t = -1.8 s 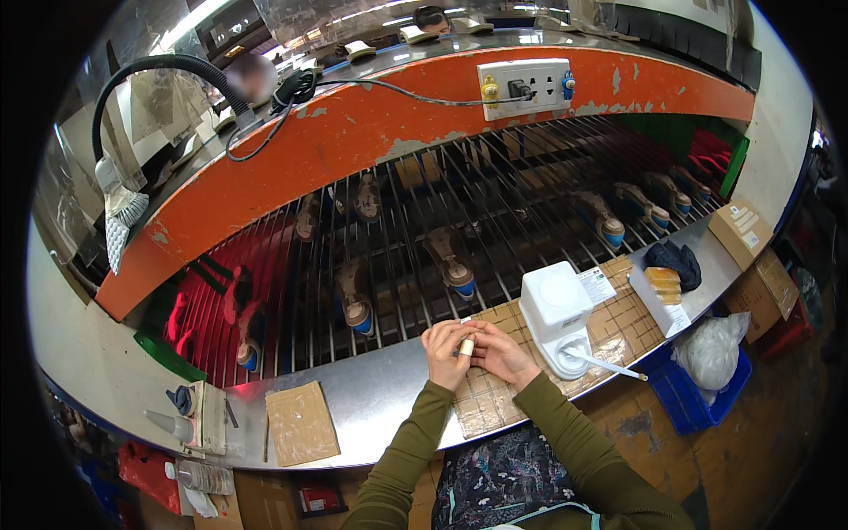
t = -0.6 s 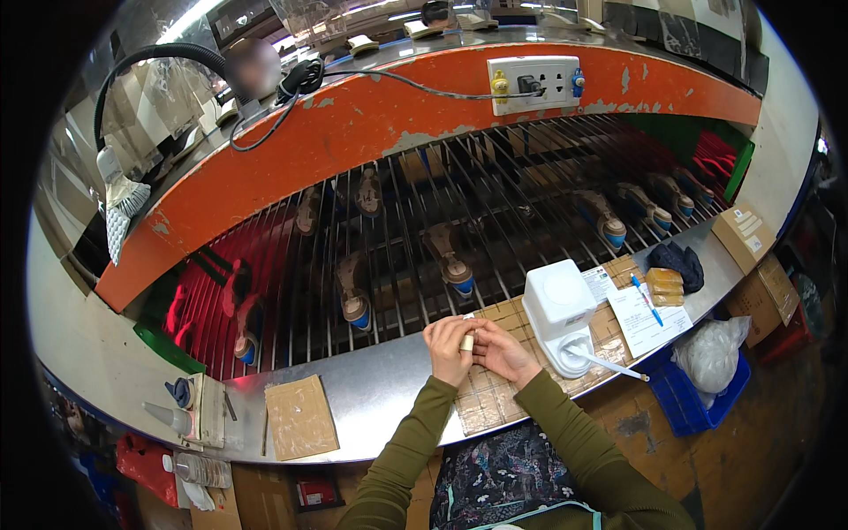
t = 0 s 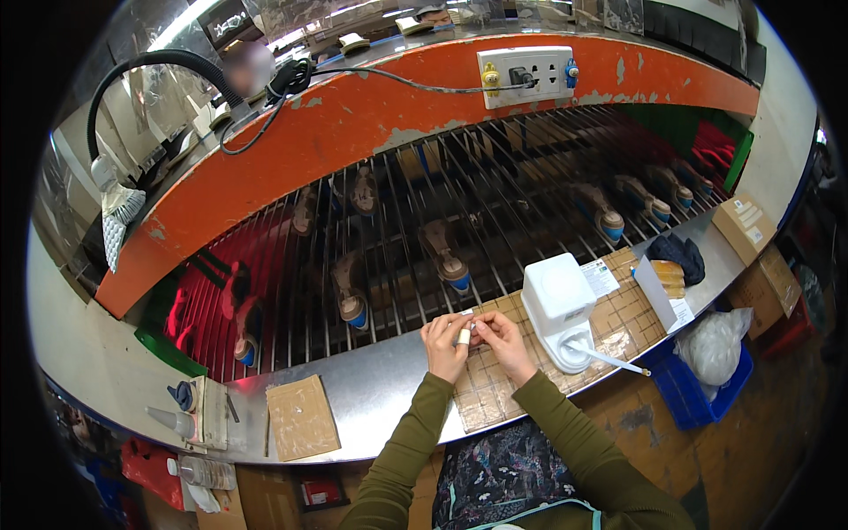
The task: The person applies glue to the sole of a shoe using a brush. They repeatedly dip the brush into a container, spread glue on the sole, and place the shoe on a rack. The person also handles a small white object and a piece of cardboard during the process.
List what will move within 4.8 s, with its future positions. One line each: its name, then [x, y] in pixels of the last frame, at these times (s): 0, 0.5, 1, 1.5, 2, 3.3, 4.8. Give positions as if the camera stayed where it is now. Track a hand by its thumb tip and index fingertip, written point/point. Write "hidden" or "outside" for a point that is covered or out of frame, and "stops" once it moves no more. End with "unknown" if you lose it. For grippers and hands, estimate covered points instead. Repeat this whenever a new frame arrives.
right hand: [478, 323]/[473, 322] [479, 323]/[475, 322] [480, 322]/[476, 323] [479, 322]/[474, 323] [472, 331]/[462, 320] [465, 337]/[461, 316] [472, 329]/[467, 319]

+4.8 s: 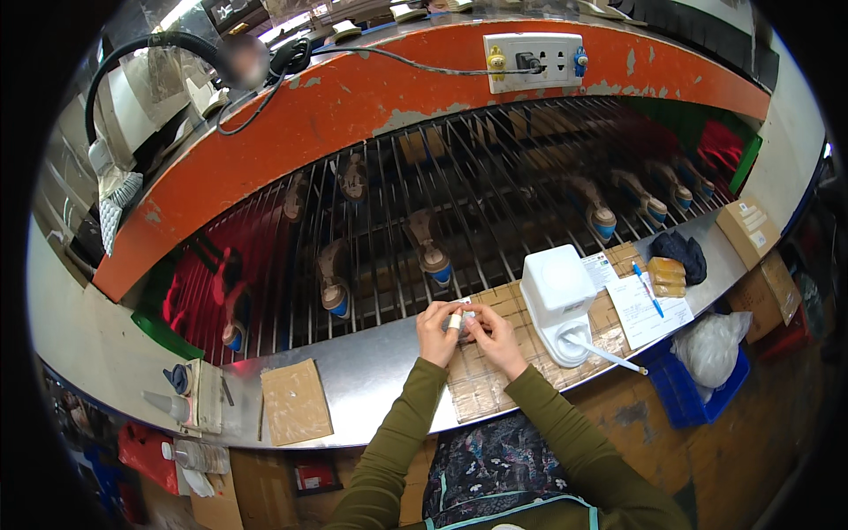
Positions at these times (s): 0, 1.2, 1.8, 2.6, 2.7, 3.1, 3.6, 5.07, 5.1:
left hand: [455, 312]/[457, 306] [459, 328]/[437, 296] [465, 335]/[448, 295] [472, 342]/[452, 296] [472, 343]/[453, 296] [469, 326]/[461, 303] [462, 321]/[462, 318] stops
right hand: [468, 318]/[463, 308] [454, 335]/[460, 334] [452, 343]/[460, 344] [455, 350]/[462, 346] [457, 349]/[463, 345] [470, 322]/[475, 316] [469, 324]/[473, 314] [460, 343]/[466, 311] [460, 343]/[466, 311]

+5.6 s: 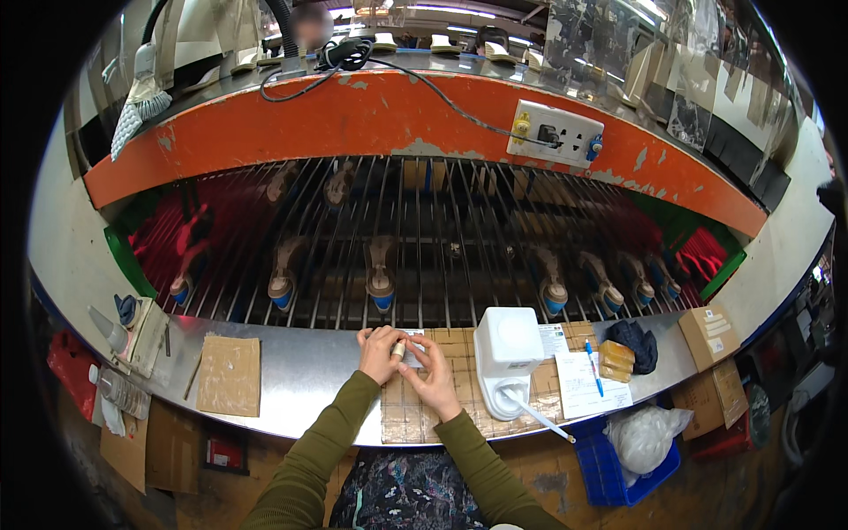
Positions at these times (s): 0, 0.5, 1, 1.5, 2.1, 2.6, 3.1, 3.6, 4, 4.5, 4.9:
left hand: [399, 348]/[404, 339] [400, 343]/[406, 334] [408, 349]/[413, 344] [380, 328]/[385, 326] [475, 528]/[498, 521] [499, 510]/[503, 517] outside [513, 528]/outside [409, 417]/[404, 405] [344, 405]/[326, 384] [340, 411]/[320, 392]
right hand: [400, 366]/[413, 338] [403, 363]/[417, 336] [411, 359]/[425, 335] [416, 356]/[429, 334] [421, 352]/[433, 333] [428, 350]/[428, 341] [422, 352]/[422, 345] [416, 354]/[415, 349] [452, 409]/[449, 400] [557, 302]/[577, 280] [529, 298]/[564, 269]

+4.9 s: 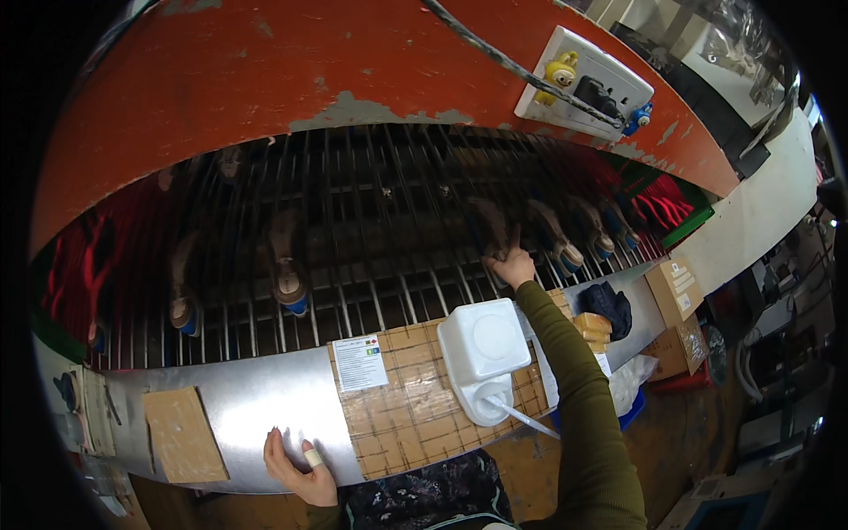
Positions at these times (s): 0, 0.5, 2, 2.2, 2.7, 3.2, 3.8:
tan sandal on a blue shoe last: [494, 240] [515, 232] [349, 421] [346, 423] [449, 336] [487, 227] [469, 242]
left hand: [302, 447]/[275, 432] [313, 427]/[293, 408] [298, 430]/[327, 382] [295, 429]/[323, 381] [294, 457]/[301, 432] [295, 446]/[291, 440] [297, 445]/[297, 444]
right hand: [485, 260]/[523, 223] [534, 238]/[567, 191] [384, 452]/[383, 432] [390, 481]/[385, 430] [504, 375]/[467, 342] [484, 222]/[486, 217] [481, 304]/[478, 297]

